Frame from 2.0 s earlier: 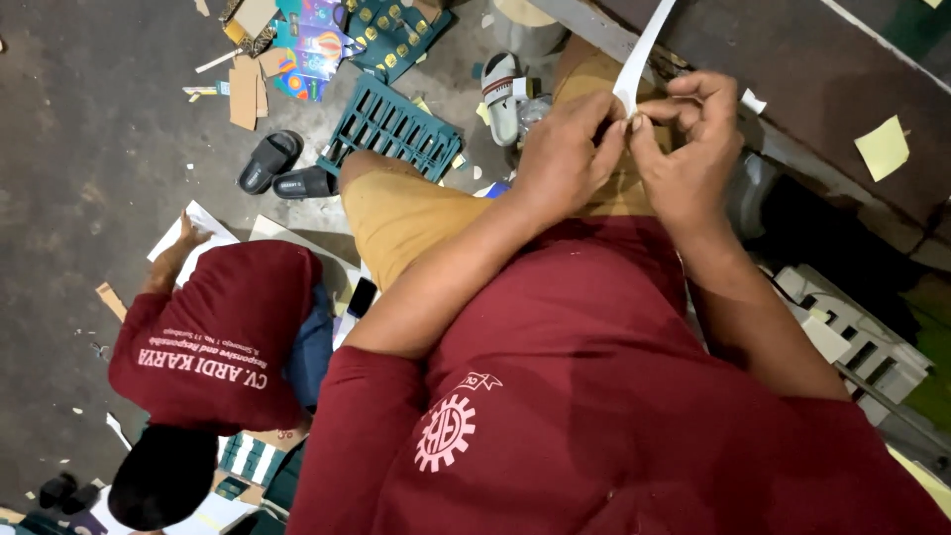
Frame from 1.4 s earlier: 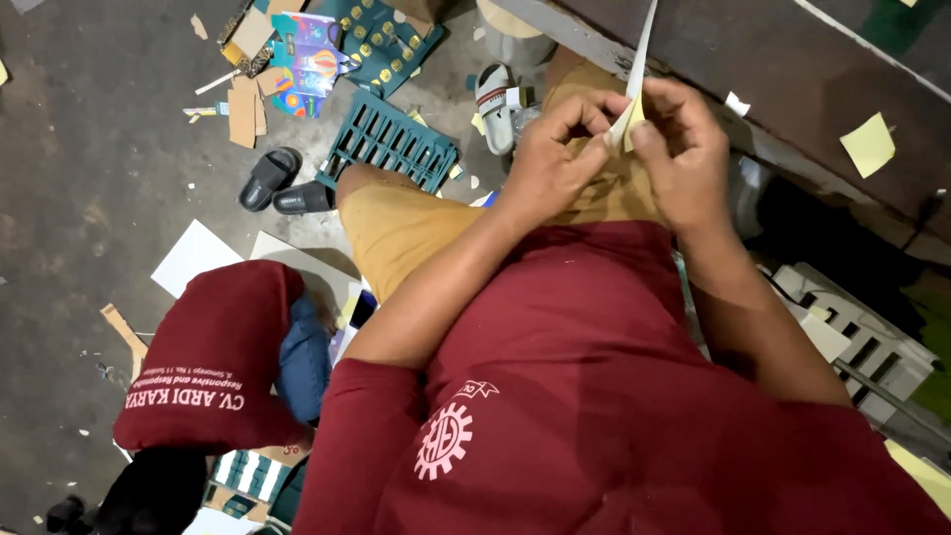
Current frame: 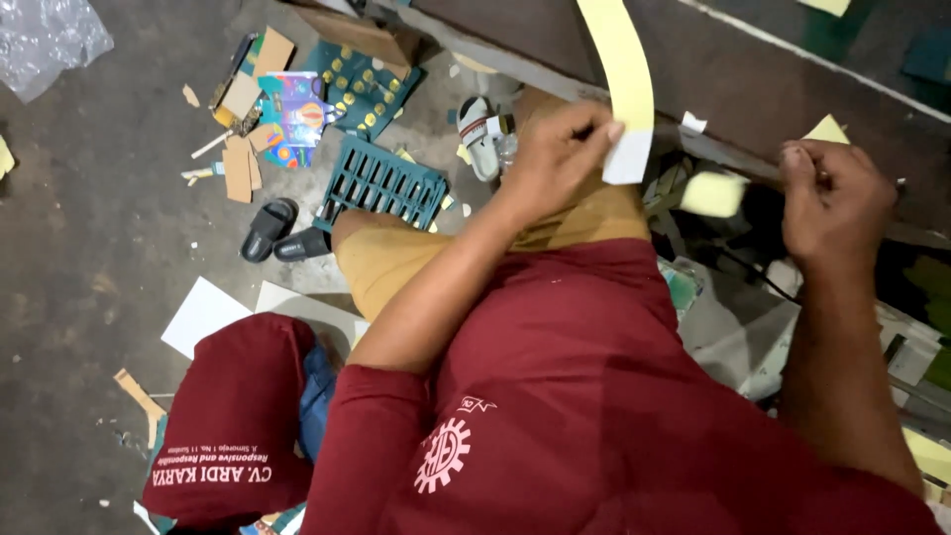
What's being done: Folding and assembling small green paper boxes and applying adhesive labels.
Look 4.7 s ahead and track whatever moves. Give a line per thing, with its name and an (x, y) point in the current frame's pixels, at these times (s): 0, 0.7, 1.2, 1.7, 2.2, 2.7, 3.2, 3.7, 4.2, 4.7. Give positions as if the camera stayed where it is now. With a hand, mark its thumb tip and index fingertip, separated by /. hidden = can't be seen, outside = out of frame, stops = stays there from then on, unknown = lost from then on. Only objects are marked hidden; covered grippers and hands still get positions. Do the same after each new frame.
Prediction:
white paper strip with yellow backing: (624, 71) outside (613, 19) (631, 25) outside stops
left hand: (614, 125)/(609, 133) (609, 118)/(599, 125) (582, 100)/(567, 124) (528, 136)/(530, 160) (476, 221)/(477, 230) (449, 281)/(446, 283) (438, 166)/(433, 155) outside outside outside
right hand: (779, 158)/(778, 156) (677, 71)/(688, 49) (644, 79)/(648, 43) (644, 98)/(626, 72) (701, 83)/(716, 57) (602, 61)/(597, 43) outside outside outside outside

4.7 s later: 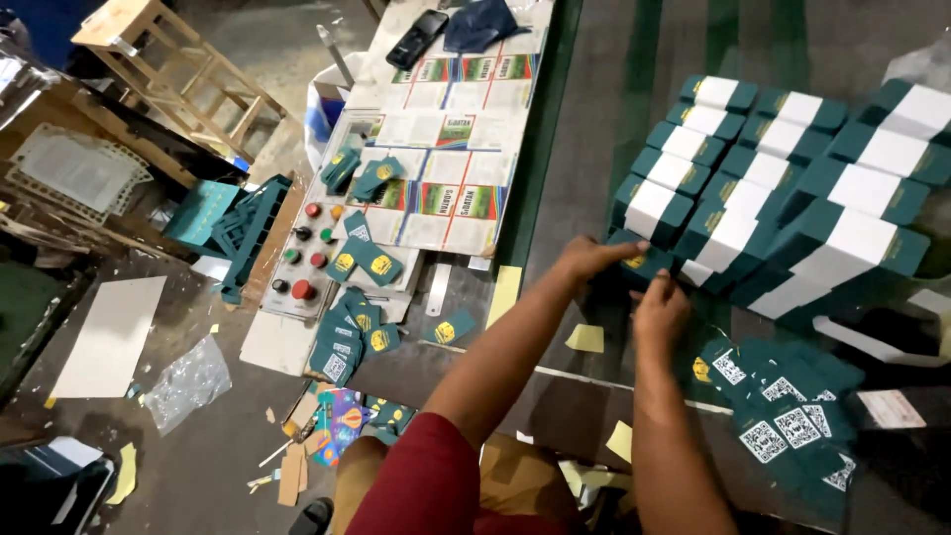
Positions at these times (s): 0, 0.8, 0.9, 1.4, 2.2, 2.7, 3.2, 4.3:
stack of green cards with gold logo: (636, 267) (636, 264) (634, 267) (570, 310) (525, 320) (527, 324) (525, 320) (513, 331)
left hand: (641, 247)/(609, 260) (644, 248)/(613, 253) (640, 248)/(607, 253) (566, 295)/(538, 282) (514, 348)/(493, 289) (518, 352)/(491, 296) (514, 348)/(486, 296) (496, 369)/(476, 299)
right hand: (662, 269)/(647, 278) (665, 264)/(649, 267) (665, 263)/(649, 269) (601, 298)/(600, 265) (535, 356)/(564, 288) (527, 359)/(565, 296) (528, 349)/(557, 295) (524, 365)/(552, 309)

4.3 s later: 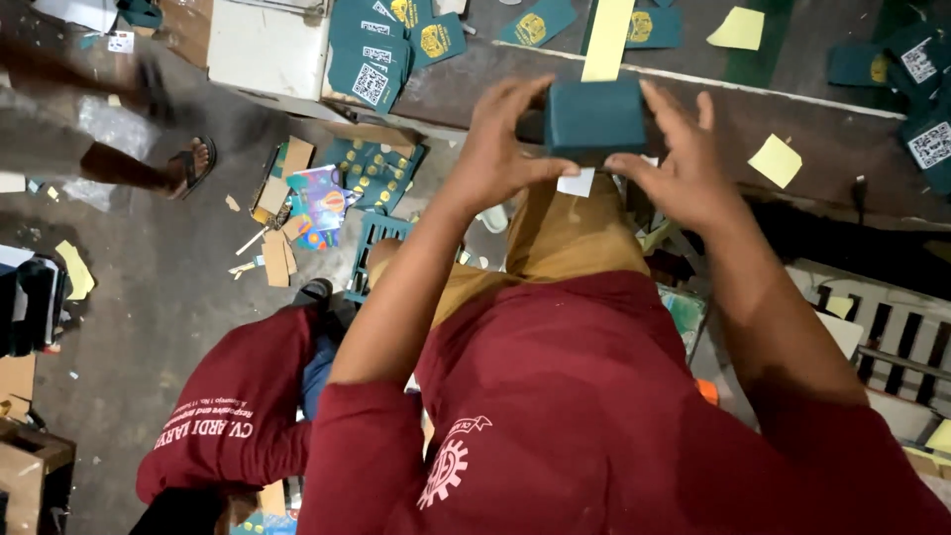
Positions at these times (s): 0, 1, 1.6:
stack of green cards with gold logo: (594, 119) (509, 211) (585, 107)
left hand: (572, 175)/(543, 69) (495, 246)/(474, 198) (559, 117)/(549, 89)
right hand: (606, 166)/(648, 80) (579, 185)/(599, 127) (626, 116)/(619, 75)

